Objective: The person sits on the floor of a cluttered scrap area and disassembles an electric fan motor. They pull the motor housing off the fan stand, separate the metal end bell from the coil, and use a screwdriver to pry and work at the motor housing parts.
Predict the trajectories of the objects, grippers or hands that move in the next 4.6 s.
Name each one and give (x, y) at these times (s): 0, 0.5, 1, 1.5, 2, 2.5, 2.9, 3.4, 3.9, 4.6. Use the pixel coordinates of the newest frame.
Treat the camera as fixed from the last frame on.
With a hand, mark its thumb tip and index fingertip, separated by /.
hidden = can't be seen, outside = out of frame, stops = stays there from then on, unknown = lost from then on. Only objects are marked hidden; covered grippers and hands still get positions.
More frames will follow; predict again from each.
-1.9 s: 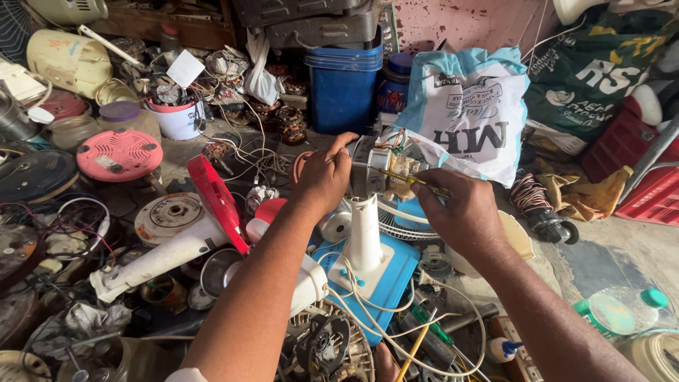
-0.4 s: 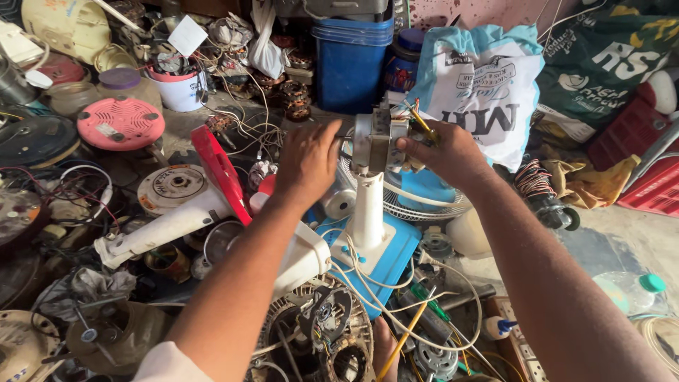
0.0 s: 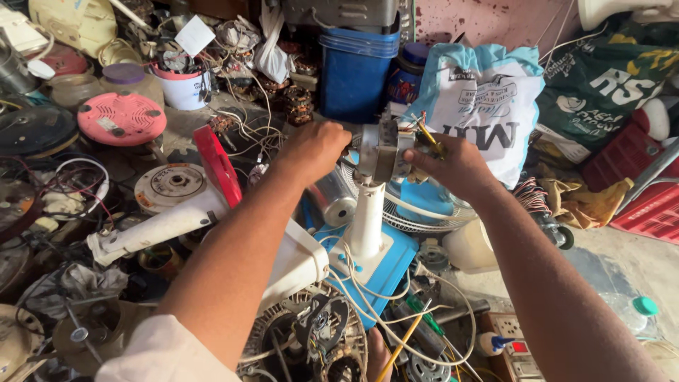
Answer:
yellow-handled screwdriver: (428, 136) (429, 136) (428, 138) (423, 136) (423, 137) (419, 146) (441, 168) (423, 175) (412, 167) (413, 163)
left hand: (331, 144)/(339, 147) (338, 140)/(344, 143) (341, 147)/(344, 151) (318, 144)/(318, 139) (334, 149)/(336, 149) (375, 124)/(367, 119) (354, 125)/(361, 118) (359, 121)/(369, 118) (358, 124)/(367, 120) (364, 128)/(373, 124)
right hand: (406, 157)/(419, 146) (406, 159)/(420, 146) (402, 157)/(415, 149) (400, 155)/(412, 147) (398, 156)/(410, 150) (394, 153)/(422, 126) (430, 176)/(434, 143) (408, 183)/(404, 160) (411, 173)/(406, 161) (416, 170)/(410, 153)

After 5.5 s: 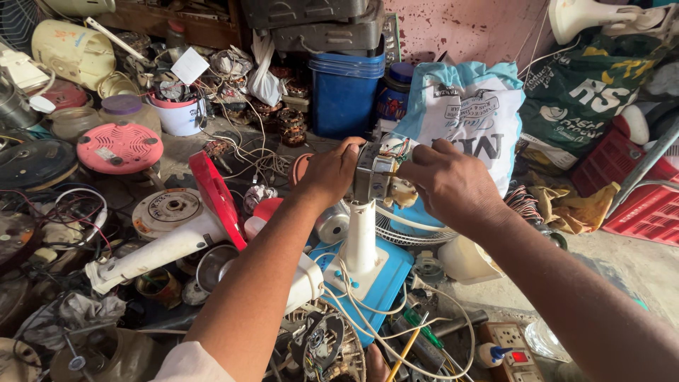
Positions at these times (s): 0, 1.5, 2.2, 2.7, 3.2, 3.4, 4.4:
metal fan motor on white stand: (378, 174) (375, 176) (354, 201) (332, 204) (318, 203) (319, 202) (329, 209)
yellow-handled screwdriver: hidden (414, 182) (428, 202) (371, 233) (361, 230) (361, 228) (365, 231)
left hand: (353, 146)/(361, 141) (350, 160)/(365, 141) (372, 159)/(363, 165) (366, 177)/(350, 176) (352, 177)/(350, 187) (354, 177)/(350, 186) (362, 174)/(356, 181)
right hand: (414, 185)/(401, 173) (398, 192)/(405, 174) (433, 216)/(422, 209) (378, 241)/(369, 230) (367, 234)/(355, 225) (357, 241)/(358, 225) (372, 239)/(363, 227)

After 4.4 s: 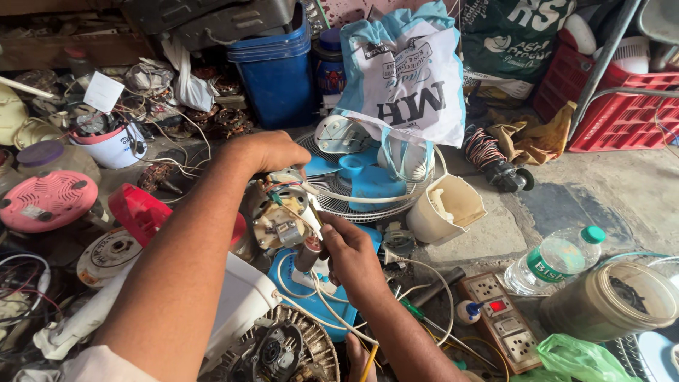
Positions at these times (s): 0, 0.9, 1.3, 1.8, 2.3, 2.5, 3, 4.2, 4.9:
metal fan motor on white stand: (280, 207) (274, 209) (271, 208) (281, 208) (295, 206) stops
yellow-handled screwdriver: (319, 221) (310, 230) (310, 232) (322, 224) (333, 215) (335, 218) (341, 216) (337, 202) (335, 201)
left hand: (303, 163)/(302, 171) (298, 164)/(301, 173) (297, 165)/(300, 173) (302, 163)/(298, 171) (313, 160)/(303, 159) stops
right hand: (327, 228)/(318, 217) (318, 231)/(306, 222) (318, 233)/(305, 226) (314, 247)/(318, 214) (334, 222)/(331, 209) (345, 215)/(335, 213) (354, 210)/(344, 211) (330, 209)/(329, 209) (322, 207)/(311, 204)

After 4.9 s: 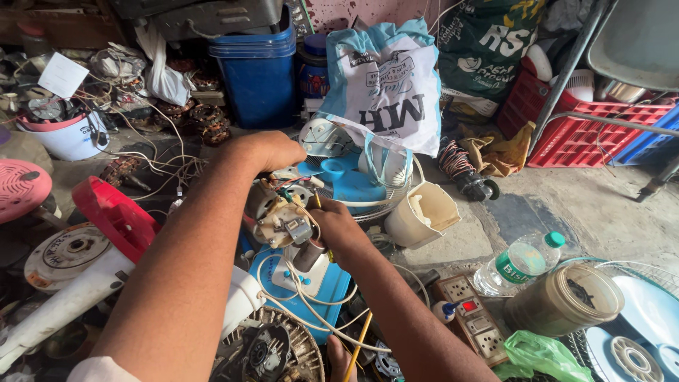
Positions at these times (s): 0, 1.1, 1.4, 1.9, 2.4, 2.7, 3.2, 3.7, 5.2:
metal fan motor on white stand: (279, 210) (287, 205) (300, 196) (297, 169) (308, 165) (314, 167) (313, 171) (313, 171) (315, 179)
yellow-handled screwdriver: (318, 204) (325, 193) (350, 201) hidden hidden hidden hidden hidden hidden
left hand: (299, 158)/(288, 159) (298, 152)/(289, 151) (294, 140)/(290, 142) (225, 163)/(229, 161) (270, 154)/(290, 153) (270, 173)/(287, 166) (281, 166)/(290, 154) (281, 171)/(289, 159) (291, 181)/(297, 172)
right hand: (305, 208)/(294, 206) (320, 204)/(308, 204) (344, 213)/(325, 196) (309, 191)/(317, 162) (340, 174)/(328, 160) (345, 172)/(332, 160) (346, 177)/(333, 156) (345, 176)/(334, 160) (350, 184)/(351, 164)

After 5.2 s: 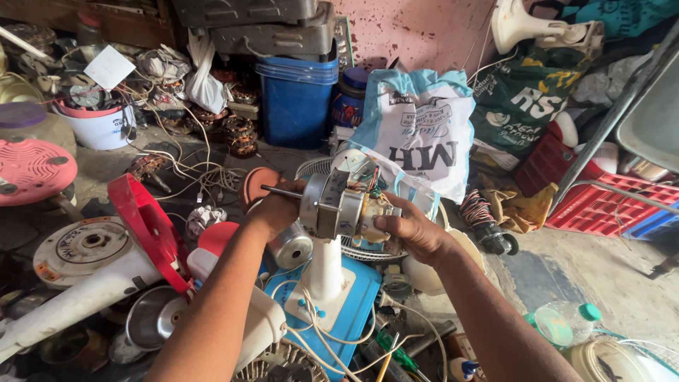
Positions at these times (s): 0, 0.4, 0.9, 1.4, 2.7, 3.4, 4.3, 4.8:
metal fan motor on white stand: (342, 208) (343, 210) (343, 211) (343, 213) (349, 218) stops
right hand: (381, 220)/(378, 199) (382, 224)/(384, 198) (383, 230)/(383, 198) (383, 230)/(383, 193) (379, 207)/(364, 214) stops

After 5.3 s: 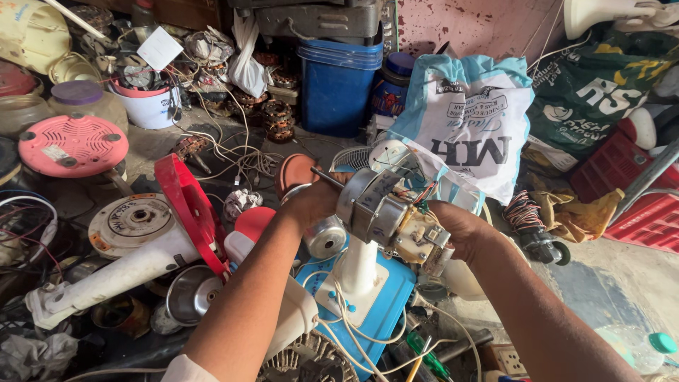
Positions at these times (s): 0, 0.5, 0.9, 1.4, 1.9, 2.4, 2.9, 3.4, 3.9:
yellow-handled screwdriver: hidden hidden hidden hidden hidden hidden (496, 283) outside hidden
small metal screw: hidden hidden hidden hidden hidden (370, 171) (370, 296) outside outside
left hand: (366, 201)/(371, 198) (364, 204)/(371, 199) (360, 200)/(369, 196) (359, 204)/(366, 197) (351, 200)/(355, 191) (377, 170)/(375, 163) (349, 238)/(337, 234) outside outside
right hand: (417, 206)/(402, 212) (417, 204)/(400, 210) (418, 204)/(402, 210) (411, 207)/(395, 214) (411, 210)/(394, 211) (389, 212)/(371, 216) (470, 268)/(459, 280) outside outside

